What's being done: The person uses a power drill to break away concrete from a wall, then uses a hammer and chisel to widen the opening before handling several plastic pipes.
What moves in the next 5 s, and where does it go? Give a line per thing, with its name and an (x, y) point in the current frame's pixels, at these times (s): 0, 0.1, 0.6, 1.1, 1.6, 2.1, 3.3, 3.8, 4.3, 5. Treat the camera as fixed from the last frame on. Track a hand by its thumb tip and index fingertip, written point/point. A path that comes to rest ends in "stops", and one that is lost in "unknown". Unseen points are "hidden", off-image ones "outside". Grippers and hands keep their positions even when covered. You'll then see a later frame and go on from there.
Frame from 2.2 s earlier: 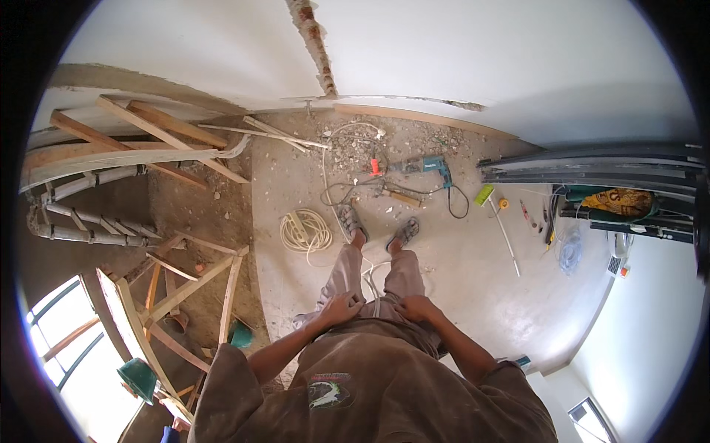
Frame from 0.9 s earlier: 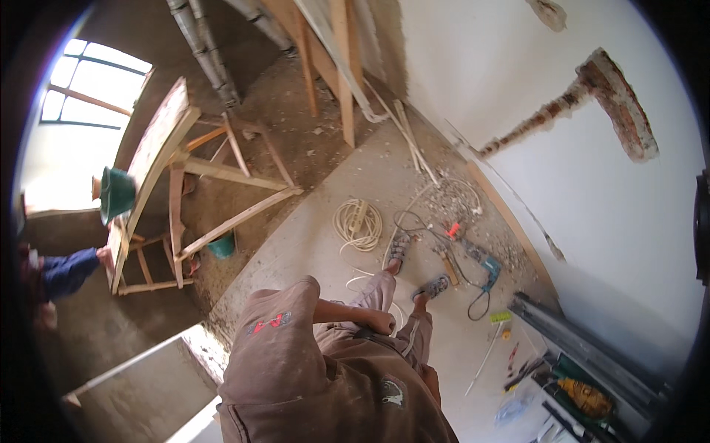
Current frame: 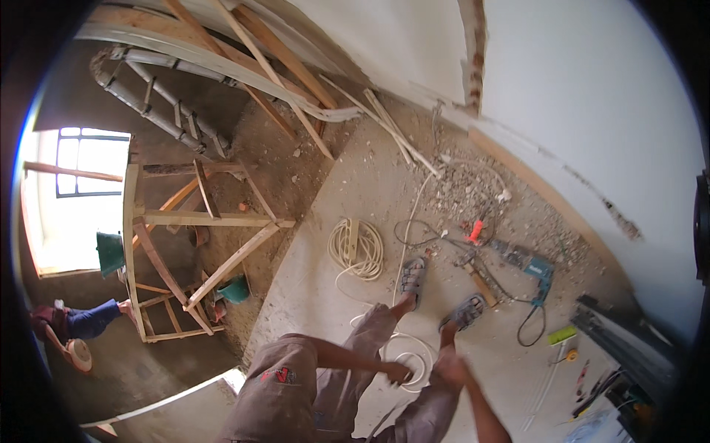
teal Makita hammer drill: (529, 264) (529, 264) (529, 264) (529, 264) (537, 272) (542, 280) (509, 318) (498, 271) (490, 253) (510, 240)
chisel with orange handle: (477, 229) (477, 229) (477, 229) (477, 229) (499, 245) (451, 217) (441, 220) stops
left hand: (419, 363)/(415, 363) (445, 345)/(442, 345) (438, 318)/(440, 313) (481, 258)/(480, 251) (494, 236)/(485, 220) (437, 209)/(443, 197) (543, 259)/(546, 265) (511, 218)/(515, 224) (494, 208)/(512, 216) (511, 191)/(523, 197)
right hand: (442, 360)/(443, 359) (500, 317)/(499, 316) (475, 304)/(476, 303) (567, 293)/(575, 291) (568, 282)/(571, 283) (566, 282)/(567, 283) (539, 350)/(552, 333) (483, 308)/(504, 295) (473, 296)/(501, 281) (497, 287)/(526, 271)

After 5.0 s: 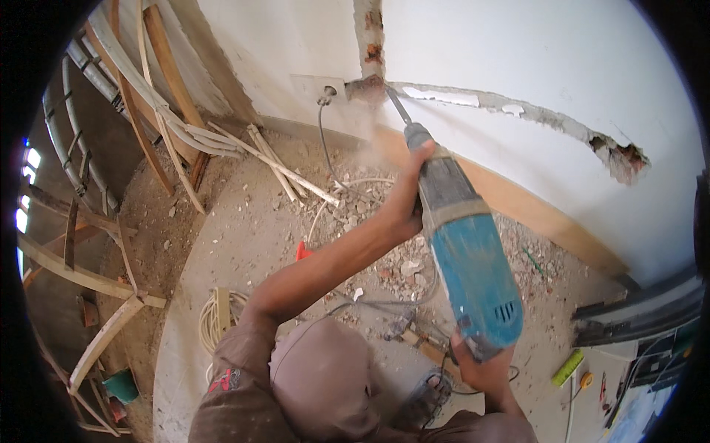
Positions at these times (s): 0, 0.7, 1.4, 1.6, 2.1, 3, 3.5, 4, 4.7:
teal Makita hammer drill: (460, 224) (457, 277) (438, 248) (449, 272) (448, 256) (477, 283) (472, 251) (490, 271) (489, 249)
left hand: (428, 140)/(450, 162) (435, 189)/(453, 206) (416, 163)/(439, 184) (429, 183)/(445, 199) (428, 161)/(454, 184) (456, 190)/(474, 210) (452, 162)/(466, 184) (474, 182)/(481, 199) (465, 164)/(481, 187)
right hand: (454, 342)/(495, 293) (436, 379)/(481, 335) (420, 355)/(473, 309) (425, 377)/(476, 332) (429, 373)/(478, 323) (452, 387)/(499, 342) (455, 358)/(488, 322) (474, 373)/(488, 342) (468, 374)/(513, 320)

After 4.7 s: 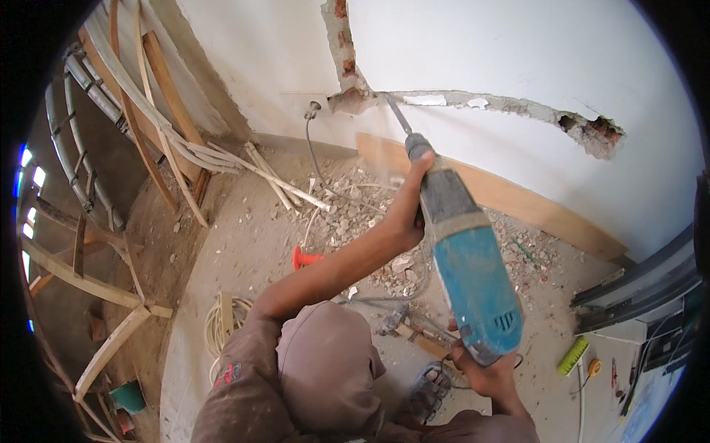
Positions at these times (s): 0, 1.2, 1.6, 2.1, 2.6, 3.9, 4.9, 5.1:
teal Makita hammer drill: (461, 234) (468, 269) (454, 255) (464, 259) (465, 289) (476, 246) (474, 264) (481, 252)
left hand: (427, 155)/(449, 177) (442, 178)/(457, 196) (429, 171)/(442, 188) (431, 167)/(451, 187) (444, 195)/(455, 212) (452, 162)/(467, 184) (452, 176)/(470, 199) (456, 167)/(470, 190)
right hand: (454, 357)/(496, 301) (449, 368)/(469, 337) (436, 362)/(456, 325) (446, 355)/(451, 336) (445, 376)/(446, 360) (466, 357)/(478, 336) (454, 370)/(501, 320) (466, 365)/(493, 331)

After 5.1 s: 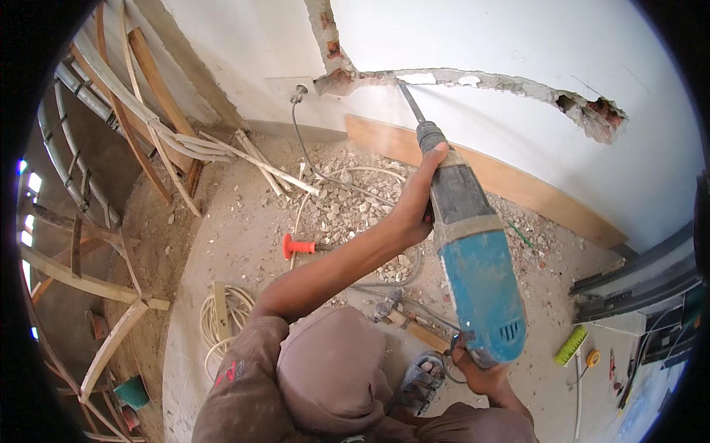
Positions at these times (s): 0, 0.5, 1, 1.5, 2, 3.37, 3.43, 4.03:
teal Makita hammer drill: (470, 236) (533, 221) (504, 270) (533, 209) (526, 213) (489, 272) (487, 271) (521, 217)
left hand: (441, 146)/(458, 171) (491, 153)/(485, 169) (480, 175)/(484, 191) (485, 113)/(506, 148) (478, 117)/(509, 141) (469, 182)/(481, 197) (466, 182)/(477, 196) (486, 141)/(488, 160)
right hand: (457, 356)/(486, 320) (548, 312)/(546, 271) (485, 377)/(498, 348) (542, 348)/(563, 307) (532, 365)/(541, 333) (470, 368)/(476, 349) (468, 365)/(471, 352) (520, 324)/(525, 297)

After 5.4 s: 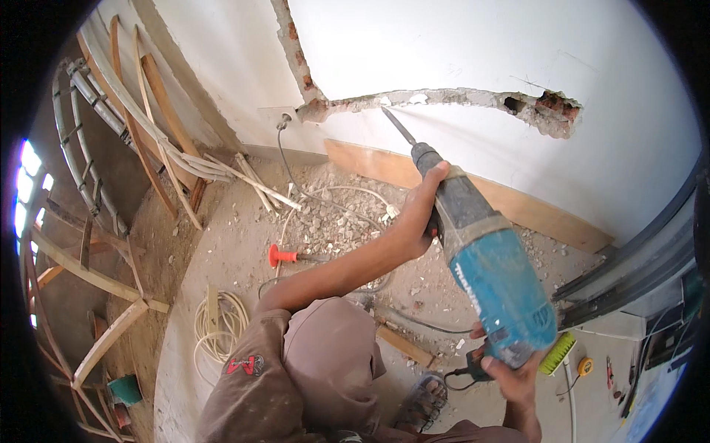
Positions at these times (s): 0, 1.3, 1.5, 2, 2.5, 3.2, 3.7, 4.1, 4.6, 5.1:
teal Makita hammer drill: (480, 241) (472, 252) (458, 235) (500, 209) (491, 214) (484, 138) (490, 256) (455, 219) (470, 273) (461, 263)
left hand: (441, 161)/(453, 184) (441, 169)/(456, 192) (424, 154)/(447, 177) (459, 142)/(464, 162) (445, 132)/(466, 159) (420, 85)/(458, 104) (451, 166)/(468, 191) (418, 151)/(444, 172) (440, 183)/(455, 202) (435, 175)/(450, 197)
right hand: (485, 358)/(506, 306) (467, 364)/(482, 330) (458, 356)/(484, 315) (525, 311)/(527, 268) (498, 345)/(528, 300) (551, 270)/(571, 209) (485, 368)/(503, 333) (464, 344)/(474, 320) (456, 376)/(465, 347) (444, 370)/(446, 361)

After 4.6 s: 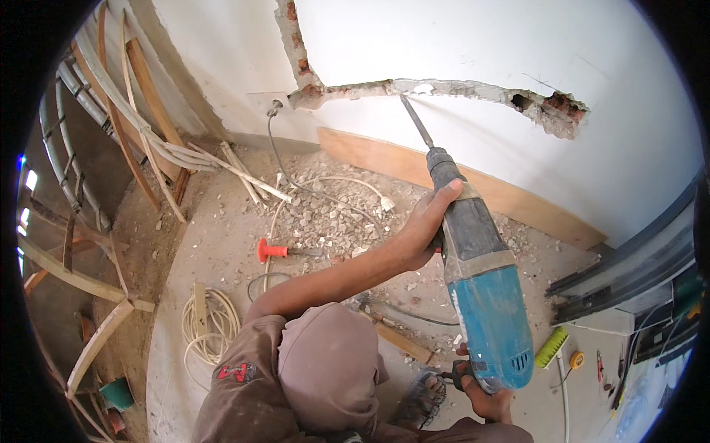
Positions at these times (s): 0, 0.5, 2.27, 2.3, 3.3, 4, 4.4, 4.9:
teal Makita hammer drill: (481, 274) (471, 263) (558, 180) (557, 178) (449, 266) (401, 202) (453, 172) (477, 129)
left hand: (455, 180)/(465, 199) (448, 171)/(460, 193) (505, 99)/(515, 125) (507, 97)/(516, 123) (421, 190)/(426, 204) (368, 135)/(392, 158) (415, 111)/(424, 134) (436, 86)/(436, 110)
right hand: (464, 377)/(473, 347) (451, 370)/(452, 361) (601, 301)/(594, 254) (604, 296)/(595, 250) (452, 362)/(465, 329) (418, 312)/(440, 287) (495, 267)/(498, 231) (540, 187)/(529, 176)

